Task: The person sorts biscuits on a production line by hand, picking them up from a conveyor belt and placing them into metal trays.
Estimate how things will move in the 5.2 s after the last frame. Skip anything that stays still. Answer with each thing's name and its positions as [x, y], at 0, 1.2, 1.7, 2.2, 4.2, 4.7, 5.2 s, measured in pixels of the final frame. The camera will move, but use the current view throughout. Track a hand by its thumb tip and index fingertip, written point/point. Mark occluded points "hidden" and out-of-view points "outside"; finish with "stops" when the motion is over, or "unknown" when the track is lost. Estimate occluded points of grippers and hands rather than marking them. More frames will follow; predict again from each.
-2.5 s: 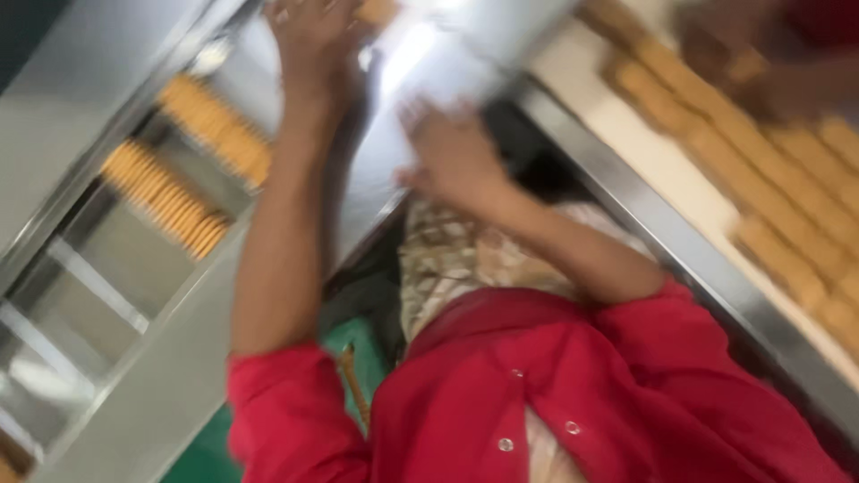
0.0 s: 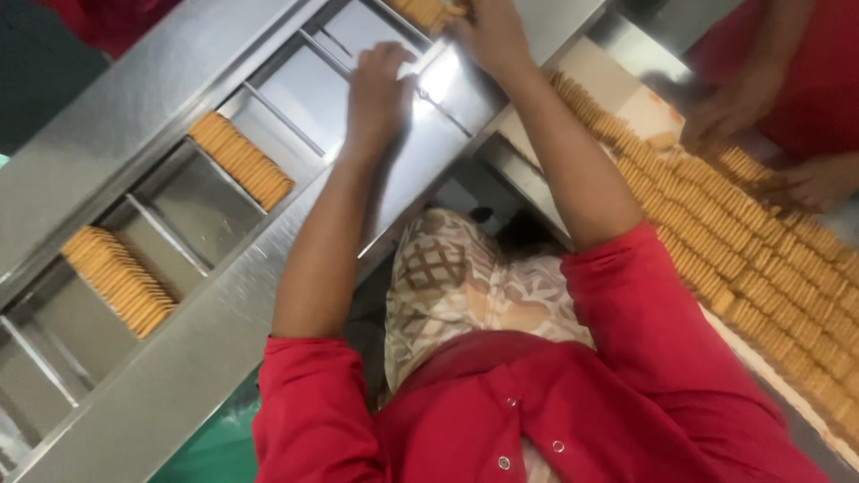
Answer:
stack of golden biscuits: hidden hidden hidden [660, 249] [326, 53] hidden hidden
left hand: [414, 81]/[413, 64] outside outside [562, 180]/[572, 176] unknown

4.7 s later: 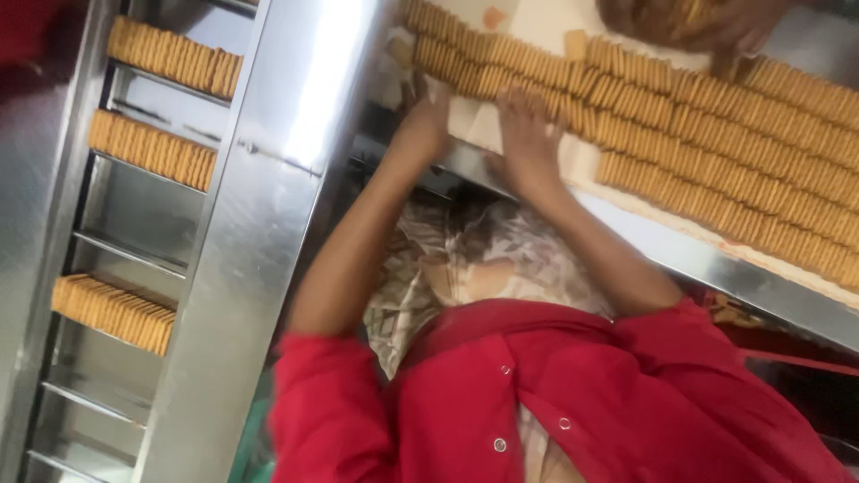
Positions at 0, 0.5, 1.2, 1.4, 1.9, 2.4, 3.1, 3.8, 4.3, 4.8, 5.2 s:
stack of golden biscuits: [456, 70] [446, 74] [150, 135] [152, 152] [285, 67] hidden hidden hidden hidden hidden hidden
stack of golden biscuits: [647, 184] [647, 184] [647, 184] [647, 184] [647, 184] [564, 182] [431, 125] [251, 68] [172, 92] [172, 92] hidden
stack of golden biscuits: hidden hidden hidden hidden hidden hidden hidden [456, 79] [456, 82] [432, 103] [446, 64]
left hand: [454, 141]/[441, 85] [430, 106]/[416, 59] [173, 120]/[135, 91] [136, 108]/[105, 94] [411, 140]/[413, 99] [532, 196]/[537, 178] [392, 139]/[387, 105] [196, 69]/[186, 61] [393, 106]/[388, 88] [413, 122]/[407, 98] [432, 99]/[399, 51]
right hand: [480, 157]/[496, 97] [480, 85]/[468, 56] [220, 159]/[199, 109] [189, 189]/[156, 120] [530, 240]/[557, 177] [620, 221]/[625, 192] [451, 167]/[438, 111] [245, 106]/[234, 76] [486, 143]/[496, 96] [458, 126]/[453, 89] [466, 99]/[462, 35]

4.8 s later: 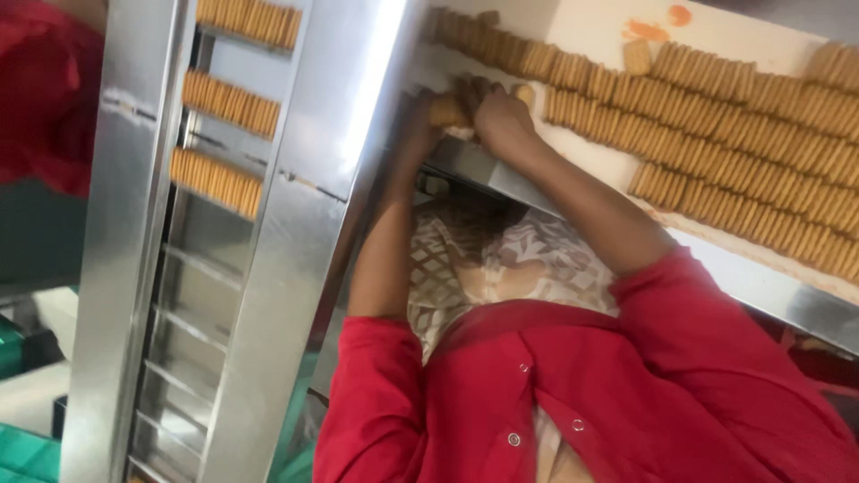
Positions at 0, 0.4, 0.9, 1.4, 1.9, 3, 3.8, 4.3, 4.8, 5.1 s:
stack of golden biscuits: [452, 110] [432, 82] [190, 133] [235, 50] hidden hidden hidden hidden hidden hidden
stack of golden biscuits: hidden hidden [426, 38] [502, 11] [285, 4] hidden hidden hidden hidden hidden
stack of golden biscuits: hidden hidden hidden hidden hidden hidden [546, 209] [577, 208] [553, 172] [548, 179]
left hand: [439, 127]/[434, 104] [433, 111]/[398, 68] [175, 115]/[154, 113] [343, 83]/[335, 67] [329, 25]/[294, 3] [196, 139]/[189, 136] [264, 66]/[268, 70] [524, 208]/[531, 187] [514, 141]/[522, 119] [525, 166]/[528, 139]
right hand: [480, 132]/[475, 96] [459, 112]/[449, 54] [231, 187]/[195, 122] [528, 57]/[542, 60] outside [325, 123]/[308, 83] unknown

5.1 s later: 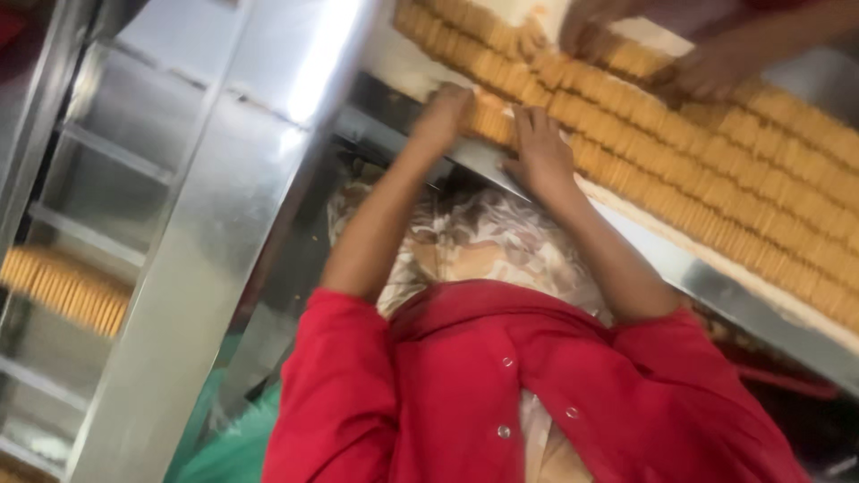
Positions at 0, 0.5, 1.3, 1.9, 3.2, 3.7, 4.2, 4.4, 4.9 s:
stack of golden biscuits: [494, 121] [218, 17] outside hidden hidden hidden hidden hidden hidden
stack of golden biscuits: hidden hidden [421, 56] [366, 80] outside outside hidden hidden hidden
stack of golden biscuits: hidden hidden [477, 163] [477, 163] [477, 163] [477, 163] [477, 163] [471, 179] [468, 153]
left hand: [470, 115]/[473, 88] [204, 18]/[181, 3] [415, 72]/[409, 46] [401, 110]/[380, 77] [195, 8]/outside [303, 108]/[296, 88] [441, 222]/[435, 182] [381, 161]/[377, 138] [453, 144]/[461, 127]
right hand: [508, 165]/[519, 117] [246, 61]/[235, 2] [451, 122]/[456, 74] [394, 95]/[389, 70] outside [325, 42]/[333, 19] [445, 217]/[434, 199] [508, 226]/[518, 179] [481, 174]/[487, 142]

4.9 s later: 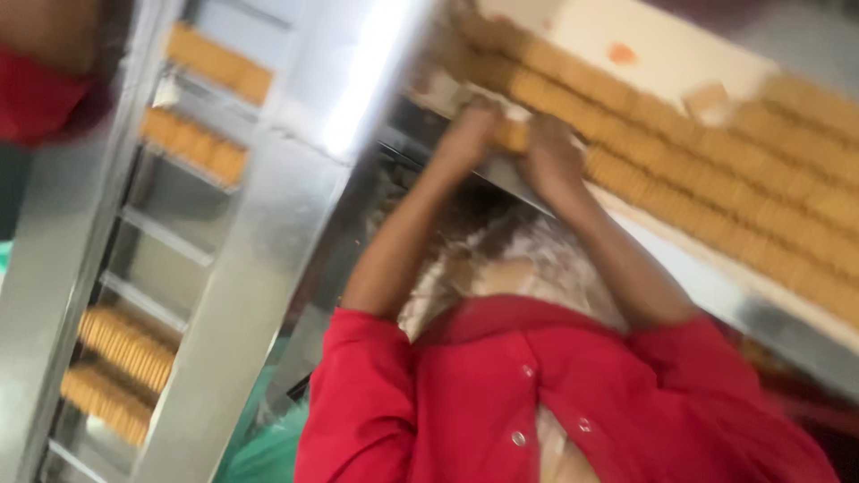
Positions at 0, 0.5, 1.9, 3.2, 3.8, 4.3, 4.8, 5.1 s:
stack of golden biscuits: [511, 134] [226, 87] [270, 57] hidden hidden hidden hidden hidden
stack of golden biscuits: hidden hidden [523, 74] outside hidden hidden hidden hidden
stack of golden biscuits: hidden hidden [648, 193] [648, 193] [648, 193] [573, 149] [312, 58] [286, 41]
left hand: [497, 124]/[507, 106] [187, 49]/[176, 44] [507, 120]/[502, 71] [434, 10]/outside [463, 54]/[465, 46] [556, 131]/[561, 118] [293, 41]/[279, 30] [252, 28]/[237, 7]
right hand: [522, 156]/[532, 123] [243, 100]/[248, 88] [523, 143]/[567, 90] [487, 15]/outside [482, 167]/[507, 96] [596, 189]/[610, 151] [337, 103]/[335, 46] [299, 98]/[304, 21]

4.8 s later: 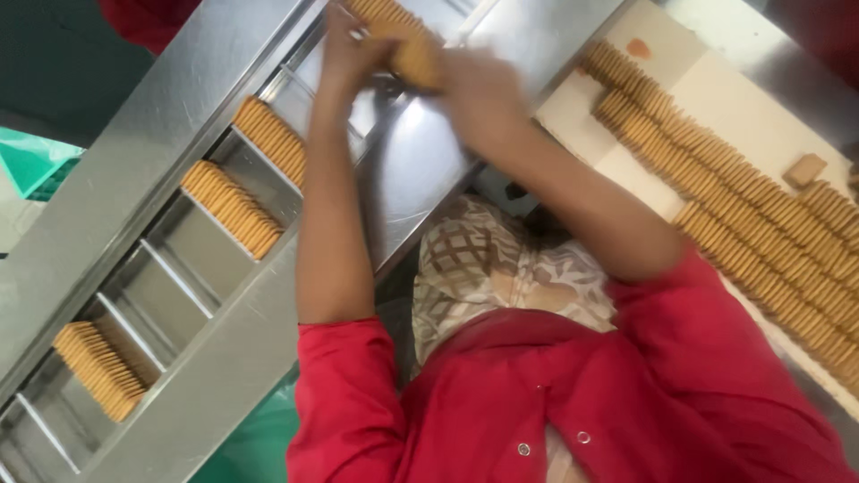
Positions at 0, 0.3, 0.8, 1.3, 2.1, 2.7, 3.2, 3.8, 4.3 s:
stack of golden biscuits: [409, 56] [384, 35] [382, 12] hidden hidden hidden hidden hidden hidden
stack of golden biscuits: [634, 127] [634, 127] [605, 134] [616, 107] outside outside outside outside [666, 392]
left hand: [402, 36]/[390, 23] [367, 15]/outside [566, 135]/[578, 112] [582, 108]/[597, 79] outside outside unknown
right hand: [431, 102]/[444, 49] [391, 90]/[417, 20] [653, 174]/[662, 154] [622, 140]/[656, 84] outside outside unknown

